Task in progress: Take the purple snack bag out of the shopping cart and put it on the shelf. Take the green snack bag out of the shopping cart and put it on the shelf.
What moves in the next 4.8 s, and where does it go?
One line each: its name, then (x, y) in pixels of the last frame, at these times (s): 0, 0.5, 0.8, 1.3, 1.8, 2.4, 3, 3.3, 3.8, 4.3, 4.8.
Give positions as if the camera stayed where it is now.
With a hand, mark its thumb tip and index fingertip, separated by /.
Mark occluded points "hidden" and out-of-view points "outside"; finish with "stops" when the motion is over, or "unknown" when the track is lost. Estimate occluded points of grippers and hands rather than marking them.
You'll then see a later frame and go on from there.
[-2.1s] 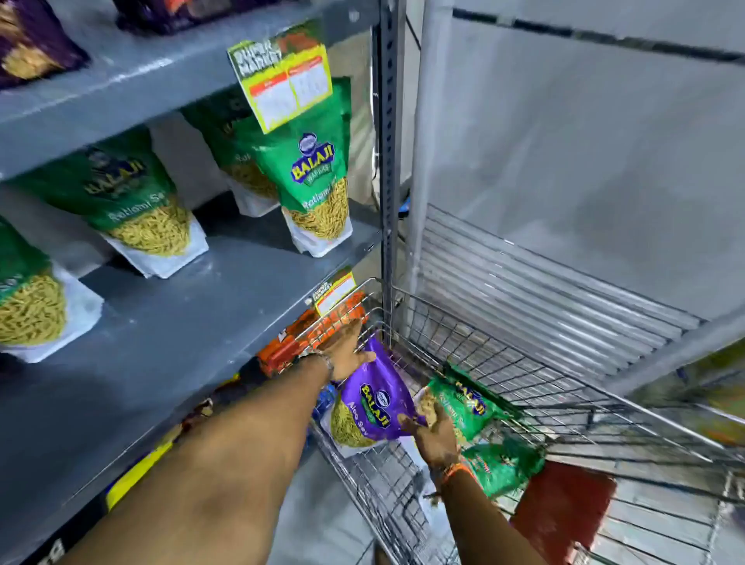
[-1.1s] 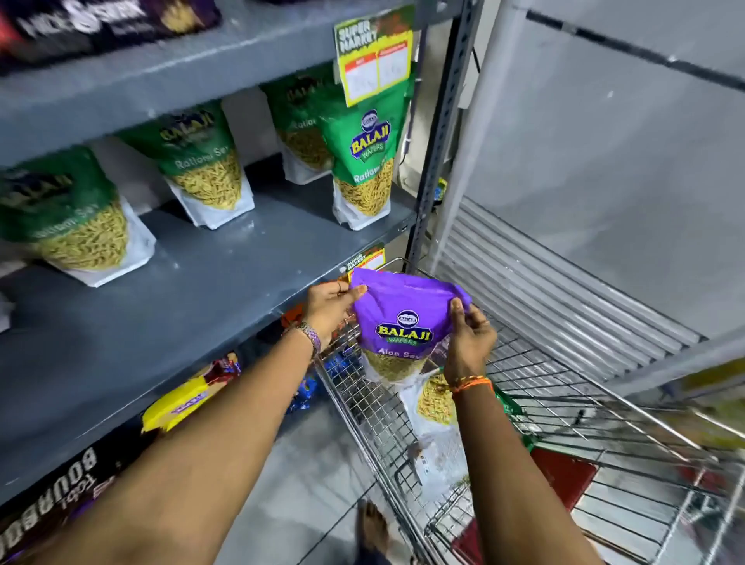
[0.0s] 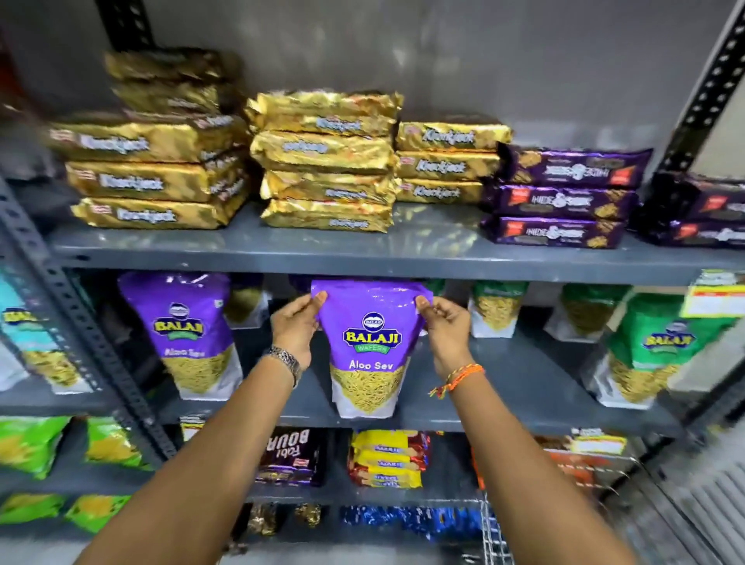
purple Balaji Aloo Sev bag: (370, 345) (307, 334) stops
green Balaji Ratlami Sev bag: outside outside outside outside outside outside outside outside outside (580, 393) (524, 345)
left hand: (321, 297)/(320, 295) (256, 295)/(256, 289) (257, 301)/(251, 294) (317, 347)/(309, 335) (490, 417)/(488, 402) outside outside outside outside/(598, 539) (562, 454)/(532, 409) (507, 349)/(502, 340)
right hand: (410, 300)/(410, 305) (346, 294)/(348, 291) (344, 298)/(349, 292) (400, 328)/(407, 308) (571, 475)/(582, 459) outside outside outside outside (672, 376)/(655, 376) (583, 320)/(571, 320)

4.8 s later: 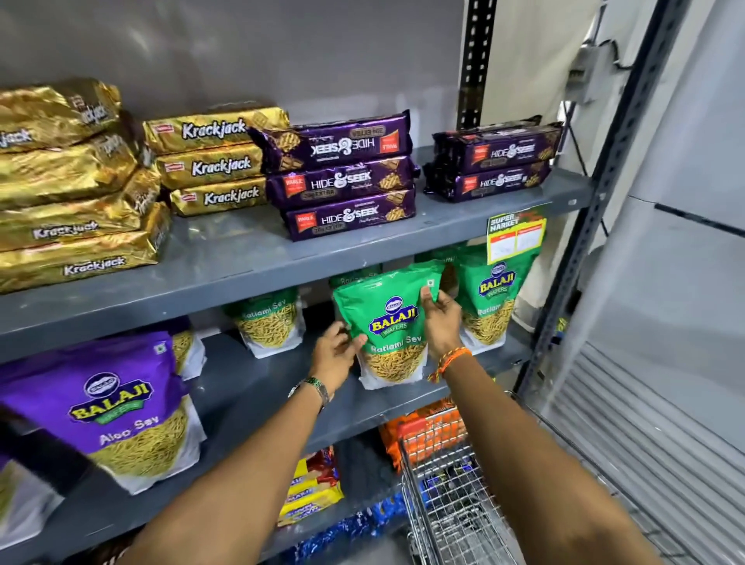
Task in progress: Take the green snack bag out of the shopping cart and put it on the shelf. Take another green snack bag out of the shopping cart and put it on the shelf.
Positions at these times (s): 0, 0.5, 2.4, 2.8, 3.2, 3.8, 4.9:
green Balaji Ratlami Sev bag: hidden hidden outside outside outside (560, 475) (270, 372)
left hand: (366, 341)/(358, 334) (347, 316)/(352, 315) outside outside outside/(511, 554) (486, 524)/(490, 479) (282, 400)/(267, 376)
right hand: (423, 289)/(415, 293) (434, 289)/(430, 286) outside outside outside (609, 488)/(595, 480) (312, 325)/(321, 340)

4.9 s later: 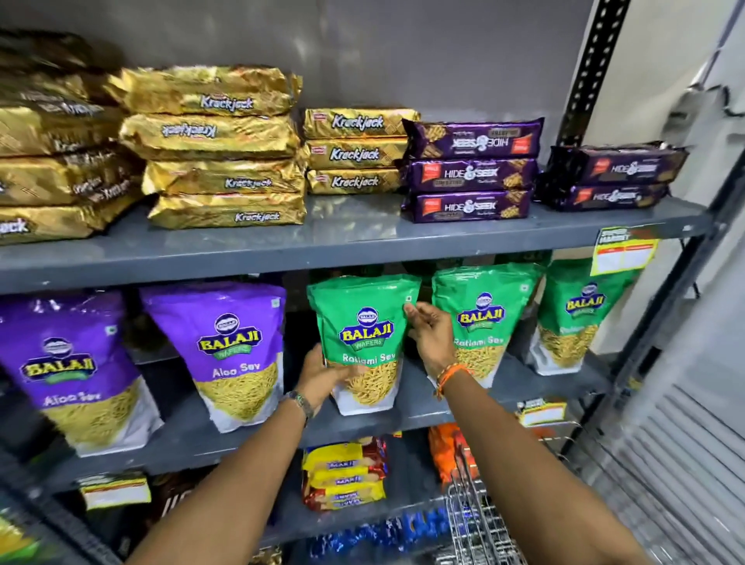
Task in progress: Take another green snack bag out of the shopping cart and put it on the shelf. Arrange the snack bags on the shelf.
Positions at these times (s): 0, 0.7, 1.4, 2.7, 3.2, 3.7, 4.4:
left hand: (366, 372)/(353, 348) (348, 318)/(334, 303) (372, 393)/(337, 349) (276, 391)/(258, 377) (203, 379)/(206, 375) (198, 373)/(202, 372) (198, 380)/(200, 376)
right hand: (404, 308)/(413, 321) (438, 326)/(452, 325) (436, 370)/(501, 346) (400, 370)/(416, 355) (265, 377)/(277, 356) (260, 384)/(271, 366) (268, 387)/(282, 366)

